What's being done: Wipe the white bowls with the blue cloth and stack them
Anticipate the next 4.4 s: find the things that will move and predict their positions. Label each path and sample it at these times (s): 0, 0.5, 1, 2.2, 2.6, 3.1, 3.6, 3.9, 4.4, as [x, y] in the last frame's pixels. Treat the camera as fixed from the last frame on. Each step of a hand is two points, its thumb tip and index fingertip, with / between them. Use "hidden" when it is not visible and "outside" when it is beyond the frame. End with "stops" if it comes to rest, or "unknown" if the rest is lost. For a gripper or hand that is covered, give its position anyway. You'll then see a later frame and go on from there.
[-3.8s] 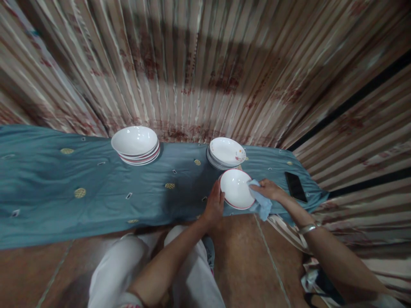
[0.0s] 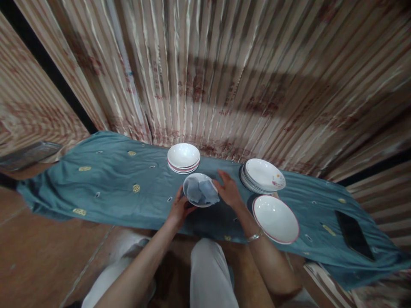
blue cloth: [201, 190] [200, 190] [198, 191] [202, 175] [208, 186] [205, 201] [190, 197] [186, 186] [190, 179]
left hand: [191, 194]/[187, 183] [191, 197]/[187, 184] [191, 196]/[187, 185] [191, 196]/[187, 183] [191, 197]/[187, 183] [190, 198]/[188, 183] [186, 189]/[190, 184] [185, 188]/[190, 184] [189, 191]/[187, 182]
right hand: [211, 180]/[212, 175] [210, 193]/[211, 197] [203, 187]/[200, 193] [205, 185]/[197, 178] [218, 192]/[211, 189] [210, 207]/[208, 210] [193, 200]/[187, 198] [190, 191]/[184, 186] [193, 182]/[189, 181]

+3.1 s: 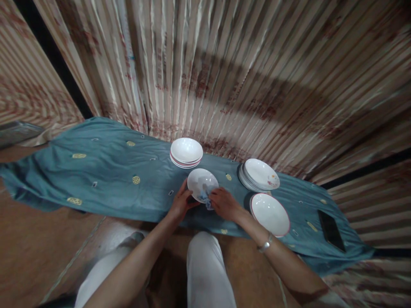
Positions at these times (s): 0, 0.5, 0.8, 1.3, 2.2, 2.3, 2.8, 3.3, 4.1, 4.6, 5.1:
blue cloth: [206, 196] [192, 191] [189, 180] [192, 174] [205, 184] [205, 186] [195, 188] [194, 180] [200, 189] [195, 187] [192, 176]
left hand: [193, 191]/[190, 178] [190, 183]/[192, 179] [188, 182]/[192, 179] [192, 185]/[189, 177] stops
right hand: [211, 202]/[208, 204] [196, 194]/[189, 192] [192, 185]/[186, 181] [195, 177]/[191, 176] [209, 189]/[208, 191] [206, 192]/[208, 196] [199, 193]/[196, 197] [199, 182]/[196, 179] [205, 194]/[205, 199] [199, 192]/[197, 198] [194, 179]/[191, 180]

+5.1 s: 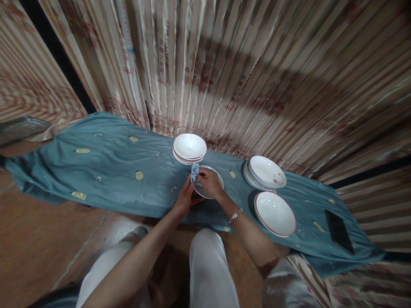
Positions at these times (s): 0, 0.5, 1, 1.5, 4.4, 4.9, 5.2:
blue cloth: [195, 173] [206, 172] [201, 184] [204, 190] [208, 167] [214, 174] [215, 176]
left hand: [195, 182]/[192, 173] [197, 182]/[193, 174] [198, 183]/[195, 174] [198, 183]/[196, 174] [197, 178]/[201, 176] stops
right hand: [197, 175]/[194, 176] [209, 172]/[205, 174] [207, 188]/[205, 192] [203, 186]/[202, 189] [212, 171]/[207, 165] [219, 174]/[212, 172] [219, 179]/[214, 176]

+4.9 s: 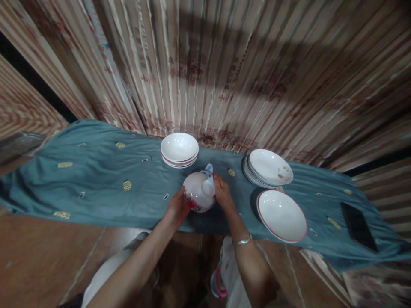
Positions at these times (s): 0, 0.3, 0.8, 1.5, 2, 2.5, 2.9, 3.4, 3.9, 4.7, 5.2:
blue cloth: [209, 175] [210, 178] [215, 191] [218, 185] [207, 201] [196, 197] [194, 191] [185, 184] [179, 185] [203, 172] [219, 185]
right hand: [214, 176]/[208, 173] [215, 181]/[210, 178] [214, 202]/[216, 189] [220, 199]/[218, 187] [211, 219]/[203, 204] [196, 220]/[186, 207] [189, 210]/[181, 204] [181, 198]/[179, 198] [183, 185]/[182, 186] [210, 176]/[206, 180] [219, 192]/[214, 188]

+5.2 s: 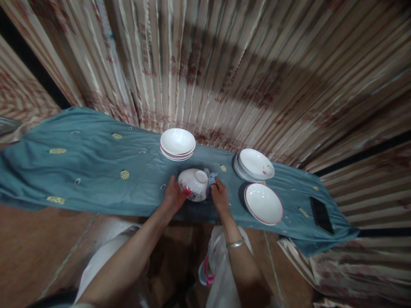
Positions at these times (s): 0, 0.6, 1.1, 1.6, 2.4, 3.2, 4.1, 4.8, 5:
blue cloth: [213, 178] [205, 193] [188, 198] [186, 181] [177, 171] [204, 169] [201, 191] [183, 176] [179, 174]
right hand: [213, 184]/[208, 181] [203, 205]/[202, 194] [190, 208]/[184, 198] [182, 194]/[176, 191] [183, 172]/[180, 174] [209, 175]/[203, 174] [200, 204]/[195, 192] [179, 190]/[177, 190] [176, 182]/[175, 184]

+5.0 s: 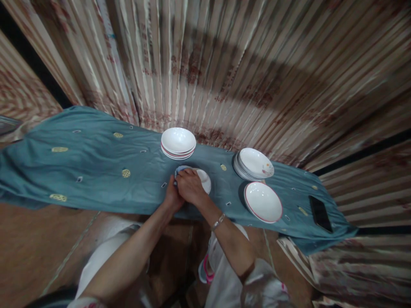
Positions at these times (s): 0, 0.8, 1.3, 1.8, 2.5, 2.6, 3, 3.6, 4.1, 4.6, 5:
blue cloth: [179, 172] [181, 168] [202, 167] [212, 183] [213, 183] [212, 177] [198, 171] [203, 179] [197, 171] [194, 181] [185, 177]
left hand: [175, 177]/[186, 171] [174, 176]/[187, 174] [174, 176]/[188, 174] [173, 176]/[188, 174] [175, 176]/[188, 173] [179, 175]/[190, 172] [183, 179]/[189, 173] [184, 181]/[187, 173] [183, 179]/[188, 171] stops
right hand: [177, 180]/[176, 182] [187, 166]/[185, 171] [209, 171]/[203, 172] [213, 190]/[210, 184] [214, 191]/[211, 181] [214, 184]/[210, 175] [195, 179]/[194, 173] [205, 184]/[200, 184] [198, 176]/[193, 176] [196, 188]/[190, 182] [189, 179]/[184, 173]

